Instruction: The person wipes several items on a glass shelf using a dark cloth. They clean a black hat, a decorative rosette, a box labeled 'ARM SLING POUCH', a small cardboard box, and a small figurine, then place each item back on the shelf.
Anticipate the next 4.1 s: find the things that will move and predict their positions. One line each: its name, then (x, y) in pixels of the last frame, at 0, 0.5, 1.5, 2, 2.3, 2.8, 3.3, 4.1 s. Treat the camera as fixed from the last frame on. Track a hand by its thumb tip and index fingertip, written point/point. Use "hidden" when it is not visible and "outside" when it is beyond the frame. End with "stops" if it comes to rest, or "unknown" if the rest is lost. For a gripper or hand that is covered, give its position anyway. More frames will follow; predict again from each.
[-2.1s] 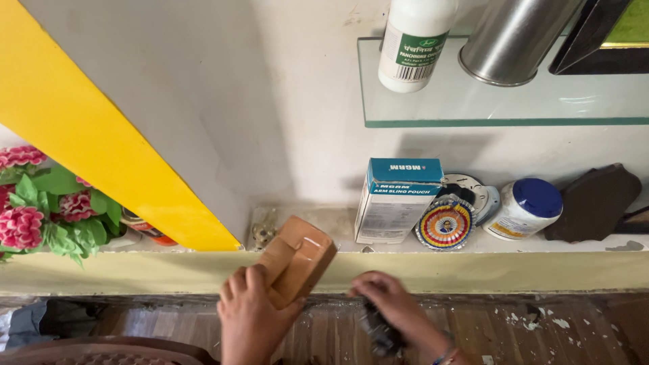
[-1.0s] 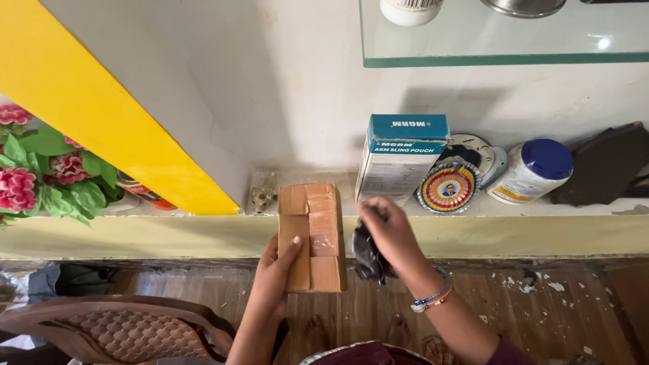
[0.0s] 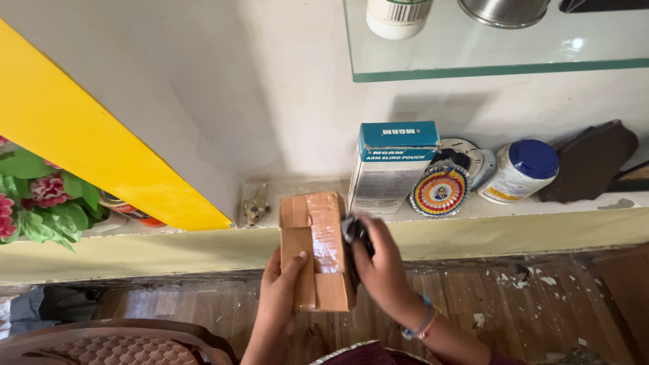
small brown cardboard box: (315, 251) (313, 246) (338, 253) (342, 270) (355, 278) (333, 257) (349, 264) (359, 247)
dark cloth: (356, 236) (353, 246) (377, 212) (376, 224) (354, 217) (324, 263) (384, 232) (367, 300)
left hand: (301, 254)/(300, 243) (298, 250)/(298, 239) (322, 253)/(316, 233) (288, 257)/(335, 248) (308, 258)/(345, 254) (293, 243)/(329, 240) (307, 247)/(340, 241) (318, 235)/(357, 231)
right hand: (353, 242)/(350, 222) (353, 252)/(345, 227) (371, 215)/(369, 193) (373, 229)/(369, 206) (363, 225)/(356, 195) (331, 283)/(318, 262) (379, 220)/(381, 191) (381, 297)/(358, 292)

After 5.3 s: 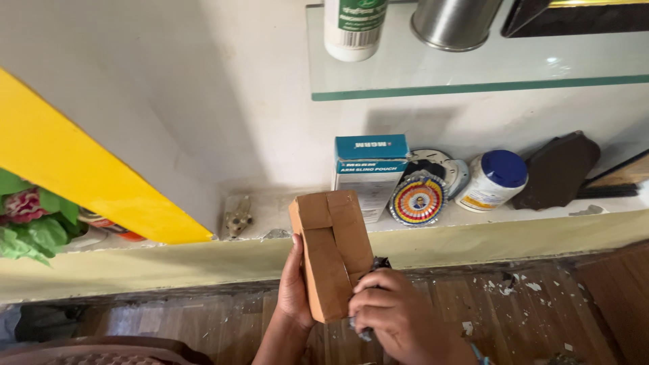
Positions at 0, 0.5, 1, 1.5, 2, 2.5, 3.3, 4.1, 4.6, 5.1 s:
small brown cardboard box: (334, 255) (341, 262) (336, 269) (347, 273) (341, 267) (338, 272) (347, 287) (325, 272) (351, 278) (319, 260)
dark cloth: (371, 299) (343, 292) (383, 303) (353, 237) (386, 275) (366, 284) (364, 213) (346, 306) (348, 216) (328, 275)
left hand: (291, 237)/(331, 232) (299, 243)/(342, 242) (296, 251)/(330, 244) (309, 253)/(337, 247) (295, 244)/(334, 240) (316, 249)/(342, 248) (315, 254)/(342, 258) (297, 246)/(325, 246) (322, 242)/(343, 251) (292, 233)/(323, 241)
right hand: (368, 320)/(367, 328) (353, 312)/(336, 309) (392, 310)/(387, 313) (364, 264)/(346, 234) (405, 273)/(390, 267) (344, 296)/(354, 258) (351, 227)/(354, 201) (374, 321)/(342, 293) (360, 228)/(345, 198) (347, 302)/(318, 278)

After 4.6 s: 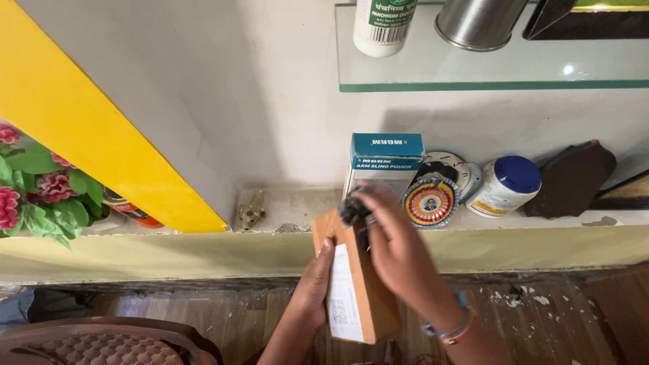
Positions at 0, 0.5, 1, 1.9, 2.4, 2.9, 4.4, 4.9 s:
small brown cardboard box: (355, 276) (324, 257) (338, 264) (316, 247) (334, 249) (324, 261) (328, 268) (346, 267)
dark cloth: (356, 212) (335, 269) (398, 260) (356, 300) (380, 271) (371, 283) (330, 267) (320, 280)
left hand: (328, 239)/(348, 249) (299, 228)/(328, 239) (314, 232)/(328, 240) (284, 222)/(309, 223) (307, 238)/(315, 232) (279, 255)/(324, 245) (292, 258)/(328, 249) (306, 272)/(323, 251)
right hand: (367, 224)/(354, 194) (352, 296)/(325, 271) (411, 244)/(396, 229) (365, 309)/(356, 289) (372, 266)/(371, 245) (370, 277)/(361, 252) (345, 286)/(333, 233) (319, 301)/(289, 265)

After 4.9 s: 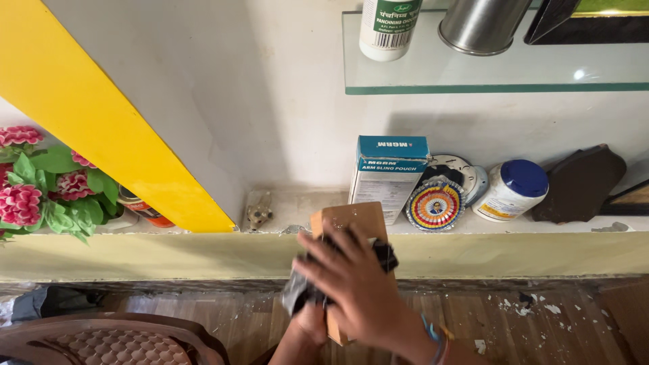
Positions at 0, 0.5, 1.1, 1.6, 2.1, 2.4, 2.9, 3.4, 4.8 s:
small brown cardboard box: (353, 266) (349, 279) (343, 265) (352, 272) (339, 270) (354, 286) (345, 279) (337, 291) (307, 210)
dark cloth: (327, 276) (349, 235) (356, 327) (362, 291) (374, 293) (380, 236) (396, 230) (364, 252) (316, 279)
left hand: (313, 270)/(330, 250) (308, 259)/(349, 254) (300, 251)/(347, 258) (315, 257)/(353, 252) (297, 258)/(346, 253) (332, 277)/(352, 264) (341, 308)/(344, 257) (343, 311)/(349, 253) (259, 213)/(295, 194)
right hand: (325, 297)/(297, 260) (361, 241)/(332, 216) (348, 301)/(355, 302) (348, 284)/(351, 262) (356, 304)/(359, 290) (369, 242)/(369, 226) (380, 232)/(375, 218) (353, 261)/(345, 244) (311, 289)/(308, 265)

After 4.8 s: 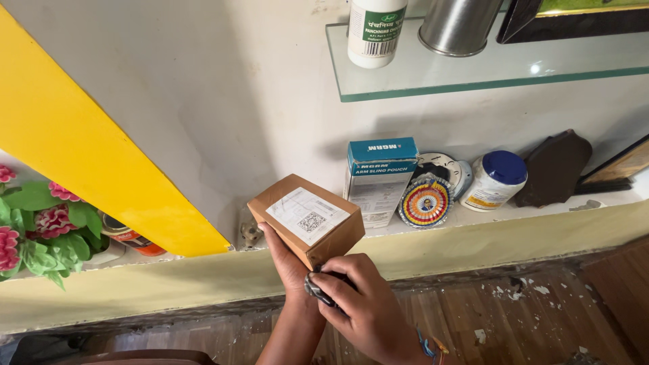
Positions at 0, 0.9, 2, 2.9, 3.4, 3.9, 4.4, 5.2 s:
small brown cardboard box: (306, 220) (306, 231) (286, 269) (257, 276) (249, 271) (251, 270) stops
dark cloth: (327, 287) (365, 270) (344, 319) (292, 215) (305, 209) (285, 236) (296, 269) (310, 272)
left hand: (259, 228)/(292, 206) (257, 236)/(290, 208) (291, 262)/(264, 247) (268, 288)/(236, 261) (257, 285)/(240, 253) (260, 283)/(243, 253) (261, 285)/(243, 258) (265, 286)/(246, 256)
right hand: (323, 298)/(318, 274) (363, 261)/(365, 246) (333, 292)/(336, 279) (302, 221)/(294, 203) (299, 222)/(302, 203) (293, 245)/(284, 233) (302, 273)/(289, 259) (316, 266)/(310, 252)

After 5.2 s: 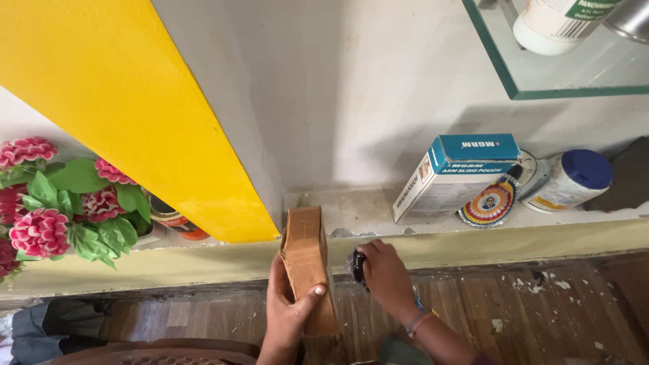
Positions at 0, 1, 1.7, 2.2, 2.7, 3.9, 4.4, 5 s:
small brown cardboard box: (308, 270) (316, 258) (321, 256) (323, 256) (333, 227) (359, 189) stops
dark cloth: (360, 268) (359, 202) (354, 229) (359, 253) (381, 290) (367, 251) (361, 259) (355, 266)
left hand: (322, 286)/(297, 249) (329, 277)/(302, 239) (333, 272)/(305, 237) (334, 269)/(306, 236) (360, 236)/(289, 205) (341, 214)/(332, 198) (325, 222)/(320, 204) (311, 235)/(311, 213)
right hand: (366, 261)/(359, 246) (334, 218)/(350, 193) (362, 244)/(343, 233) (366, 267)/(350, 263) (374, 289)/(381, 284) (375, 221)/(378, 207) (366, 228)/(378, 224) (355, 241)/(361, 241)

